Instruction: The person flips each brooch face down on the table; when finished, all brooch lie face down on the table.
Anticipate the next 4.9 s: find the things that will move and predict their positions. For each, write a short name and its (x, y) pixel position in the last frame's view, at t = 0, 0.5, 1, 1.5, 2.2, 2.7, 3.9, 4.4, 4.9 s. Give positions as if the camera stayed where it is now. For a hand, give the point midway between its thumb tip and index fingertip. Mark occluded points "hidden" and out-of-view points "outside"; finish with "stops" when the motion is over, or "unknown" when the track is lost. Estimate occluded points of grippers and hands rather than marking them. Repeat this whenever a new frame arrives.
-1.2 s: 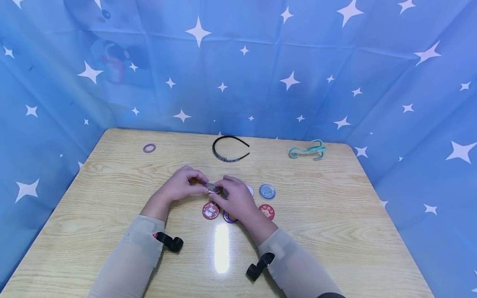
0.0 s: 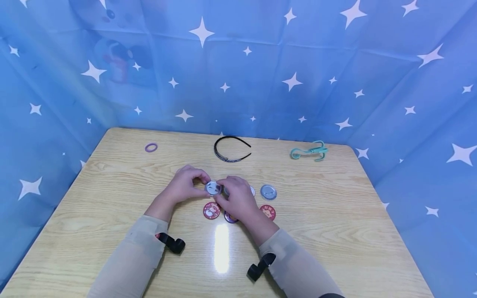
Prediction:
left hand: (215, 189) (215, 186) (214, 188) (214, 195) (213, 211) stops
right hand: (220, 189) (222, 189) (222, 194) (227, 204) (232, 211) (229, 213) (224, 213) stops

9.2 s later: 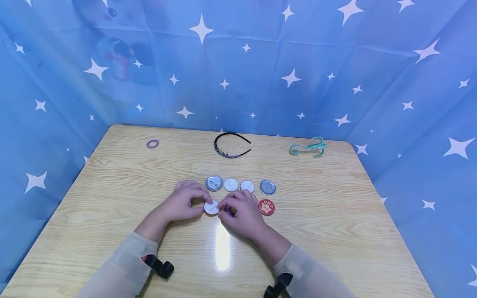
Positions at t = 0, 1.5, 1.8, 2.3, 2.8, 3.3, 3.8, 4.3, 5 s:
left hand: (212, 208) (227, 205) (232, 210) stops
right hand: (224, 212) (242, 210) (240, 210) stops

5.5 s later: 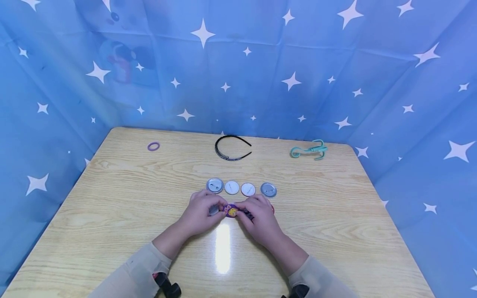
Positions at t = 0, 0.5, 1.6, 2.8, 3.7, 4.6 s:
left hand: (231, 213) (231, 213) (233, 216) (232, 215) (243, 215) (254, 214)
right hand: (241, 211) (241, 211) (242, 215) (241, 217) (259, 215) (258, 215)

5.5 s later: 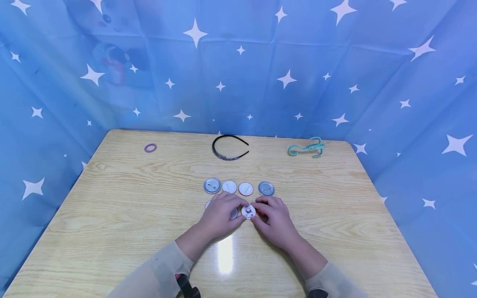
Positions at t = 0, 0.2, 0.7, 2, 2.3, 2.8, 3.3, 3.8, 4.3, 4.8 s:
right hand: (257, 213) (257, 213) (257, 214) (258, 212) (259, 213) (259, 214) (258, 215) (258, 215) (260, 215) (271, 214)

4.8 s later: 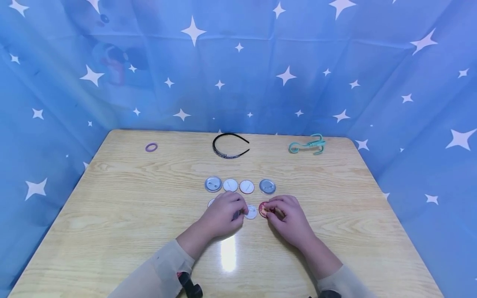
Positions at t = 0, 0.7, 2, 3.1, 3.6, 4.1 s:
left hand: (250, 216) (268, 209) (273, 209) (272, 207) (273, 211) (275, 216)

